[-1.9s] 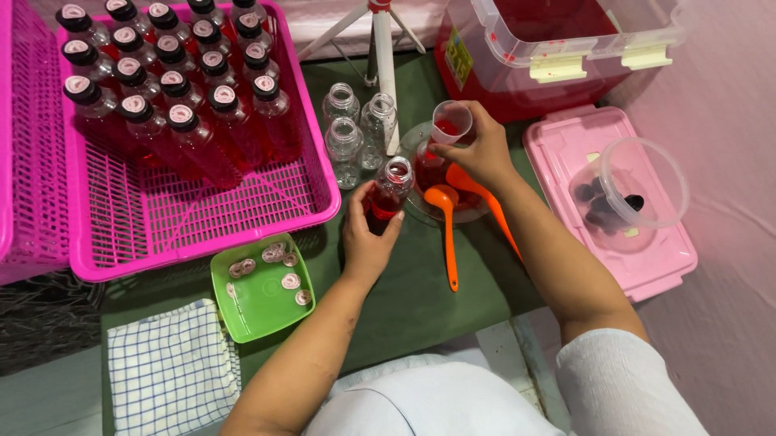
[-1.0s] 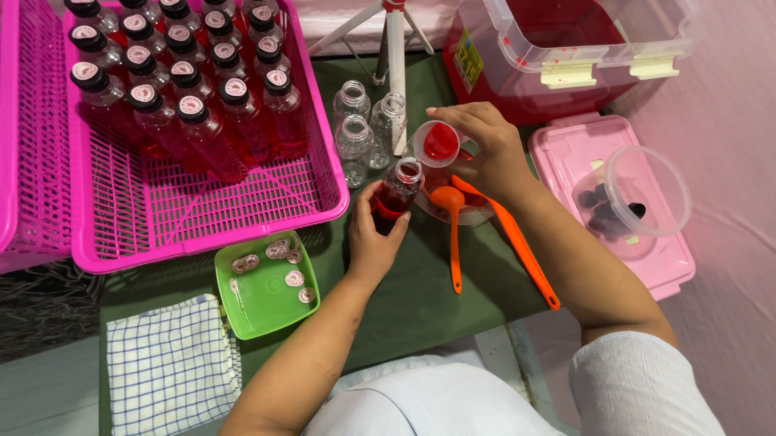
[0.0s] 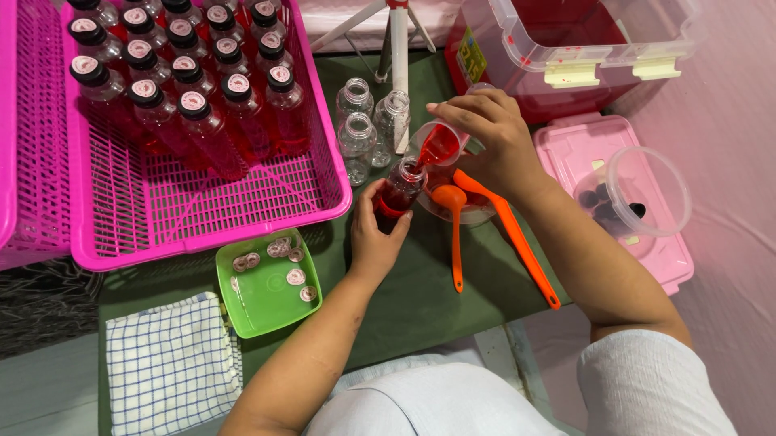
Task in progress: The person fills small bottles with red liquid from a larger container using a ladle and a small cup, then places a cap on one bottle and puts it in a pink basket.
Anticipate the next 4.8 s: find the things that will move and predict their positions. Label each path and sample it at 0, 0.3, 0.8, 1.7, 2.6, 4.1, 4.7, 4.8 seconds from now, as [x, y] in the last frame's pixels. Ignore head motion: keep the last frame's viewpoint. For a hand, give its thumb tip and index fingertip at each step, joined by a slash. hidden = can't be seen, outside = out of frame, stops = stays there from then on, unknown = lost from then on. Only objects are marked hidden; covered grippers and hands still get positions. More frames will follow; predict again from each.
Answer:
clear measuring cup: [444, 143] [445, 139] [445, 136] [458, 137] [467, 131] stops
left hand: [409, 215]/[382, 181] [409, 215]/[381, 181] [407, 215]/[383, 183] [409, 214]/[381, 181] [406, 214]/[379, 183] [421, 202]/[394, 162] stops
right hand: [426, 154]/[428, 111] [428, 148]/[430, 108] [421, 155]/[432, 104] [442, 155]/[460, 115] [651, 192]/[637, 172] [425, 181]/[406, 159] stops

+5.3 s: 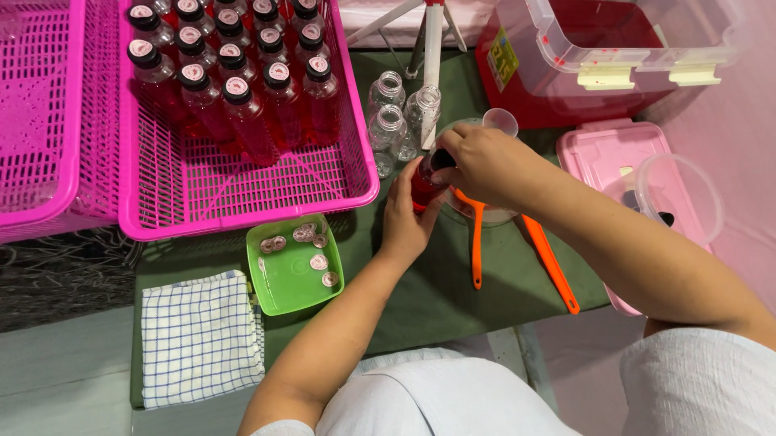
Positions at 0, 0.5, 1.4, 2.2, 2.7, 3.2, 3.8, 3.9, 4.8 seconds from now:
black bottle cap: [441, 159] [439, 159] [455, 160] [457, 161] [451, 161] [458, 160] [459, 159] [459, 158] [447, 166]
round pink sticker: [279, 242] [279, 242] [279, 242] [279, 242] [279, 242] hidden hidden hidden [383, 233]
left hand: [445, 196]/[418, 159] [445, 196]/[419, 160] [451, 201]/[423, 165] [449, 203]/[421, 165] [441, 204]/[415, 169] [451, 203]/[423, 166] [451, 201]/[424, 164] [451, 201]/[424, 163] [437, 213]/[415, 167]
right hand: [439, 179]/[445, 151] [433, 179]/[449, 151] [324, 257]/[309, 257] [288, 259]/[276, 244] outside [294, 253]/[280, 247] [294, 241]/[283, 238] [290, 242]/[280, 235] [393, 233]/[387, 227]

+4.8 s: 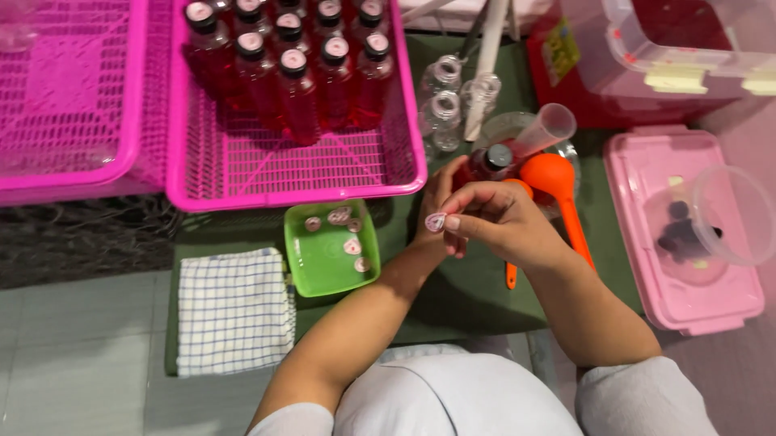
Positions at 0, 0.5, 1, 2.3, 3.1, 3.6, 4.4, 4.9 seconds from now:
black bottle cap: [497, 157] [491, 157] [497, 154] [512, 154] stops
round pink sticker: [435, 223] [498, 192] [377, 248] [329, 244] stops
round pink sticker: [337, 217] [337, 217] [337, 217] [337, 217] [337, 217] hidden hidden [318, 271]
round pink sticker: [344, 213] [344, 213] [344, 213] [344, 213] [344, 213] hidden hidden [312, 277]
left hand: [481, 206]/[463, 156] [483, 200]/[461, 157] [485, 202]/[459, 157] [494, 195]/[471, 155] stops
right hand: [446, 223]/[440, 217] [509, 193]/[504, 181] [382, 243]/[371, 234] [349, 250]/[353, 253] [357, 250]/[351, 252] [355, 226]/[341, 222] [331, 234]/[319, 229] [320, 272]/[313, 261]

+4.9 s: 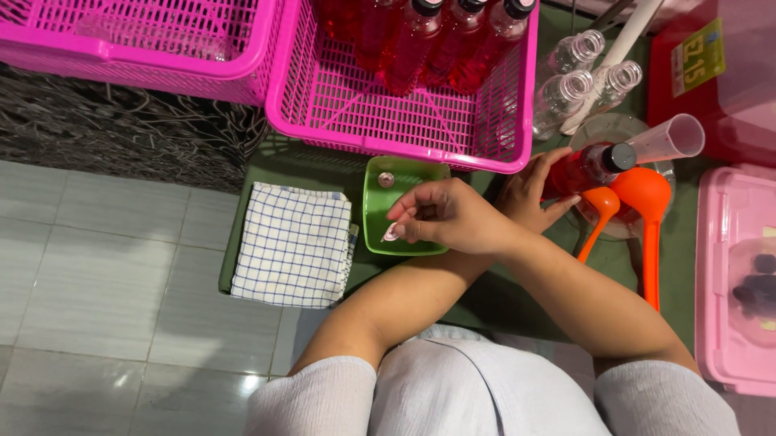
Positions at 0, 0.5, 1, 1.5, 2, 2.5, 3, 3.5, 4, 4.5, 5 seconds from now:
clear bottle of red liquid: [586, 170] [587, 170] [587, 170] [585, 170] [583, 168] [584, 168] [586, 166] [568, 174] [567, 172] [568, 172] [590, 195]
black bottle cap: [620, 157] [620, 159] [620, 158] [620, 158] [616, 156] [616, 157] [609, 158] [600, 160] [599, 158] [597, 159] [640, 177]
round pink sticker: [393, 231] [388, 229] [383, 227] [378, 224] [385, 221] [391, 218] [489, 222] [629, 149] [615, 156] [599, 156] [643, 176]
left hand: [582, 198]/[573, 149] [580, 200]/[573, 150] [580, 200]/[574, 150] [581, 198]/[574, 150] [577, 199]/[570, 150] [577, 199]/[569, 148] [568, 196]/[566, 147] [572, 199]/[565, 150] [573, 198]/[566, 148] [574, 201]/[565, 146] [569, 238]/[584, 163]
right hand: [397, 233]/[391, 220] [389, 217]/[389, 215] [393, 233]/[385, 228] [397, 238]/[385, 228] [395, 232]/[384, 236] [399, 227]/[395, 214] [499, 219]/[487, 208] [634, 151]/[639, 140] [615, 160]/[620, 151] [656, 163]/[663, 143] [584, 236]/[633, 140]

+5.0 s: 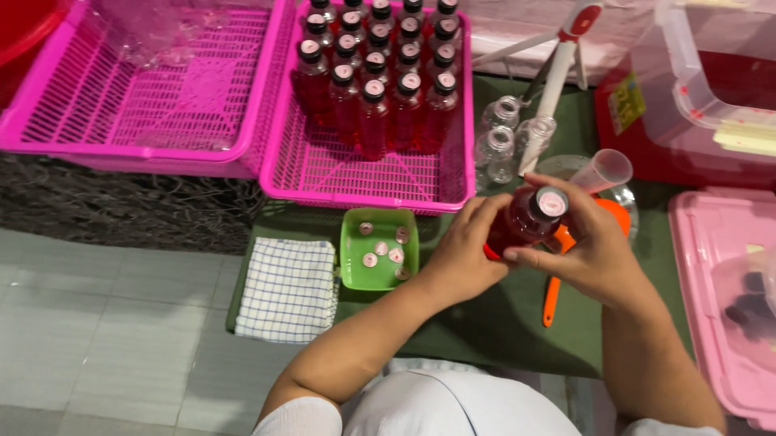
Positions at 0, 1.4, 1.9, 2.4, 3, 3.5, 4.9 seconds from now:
clear bottle of red liquid: [524, 223] [298, 120] [310, 112] stops
black bottle cap: [549, 203] [290, 98] [297, 89] [304, 79] stops
round pink sticker: [552, 202] [287, 96] [295, 86] [303, 76] stops
left hand: [513, 262]/[511, 198] [290, 244]/[276, 226] [289, 246]/[277, 228] [292, 247]/[279, 229] [335, 254]/[323, 232] [382, 258]/[371, 234] [390, 261]/[383, 237]
right hand: [511, 256]/[531, 174] [292, 134]/[297, 82] [323, 118]/[303, 45] [391, 182]/[401, 100] [462, 287]/[467, 256] [437, 283]/[443, 254] [442, 278]/[445, 258]

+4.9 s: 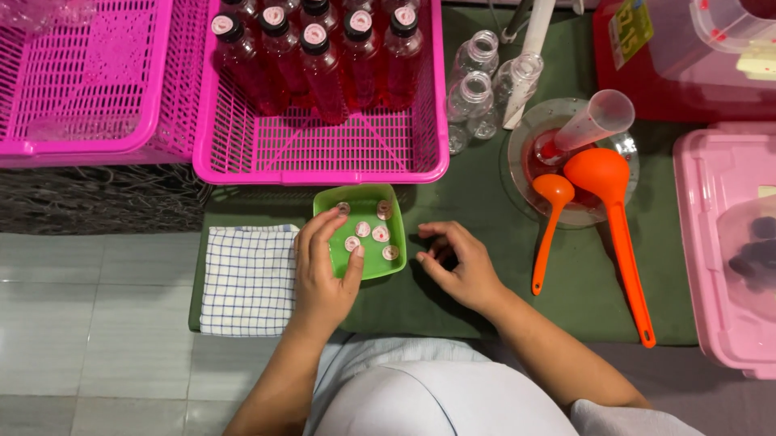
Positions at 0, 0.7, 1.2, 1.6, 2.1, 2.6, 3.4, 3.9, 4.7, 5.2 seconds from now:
large orange ladle: [617, 220] [617, 220] [617, 220] [617, 220] [617, 220] [634, 209] outside outside outside outside
left hand: [356, 245]/[345, 218] [289, 217]/[281, 204] [327, 296]/[327, 285] [288, 216]/[290, 211] [287, 203]/[286, 199] [393, 199]/[394, 188] [480, 122]/[466, 74] [478, 133]/[461, 85] stops
right hand: [420, 254]/[422, 231] [420, 251]/[421, 231] [420, 253]/[421, 235] [455, 256]/[455, 234] [654, 263]/[667, 242] [672, 298]/[675, 283] outside outside outside outside

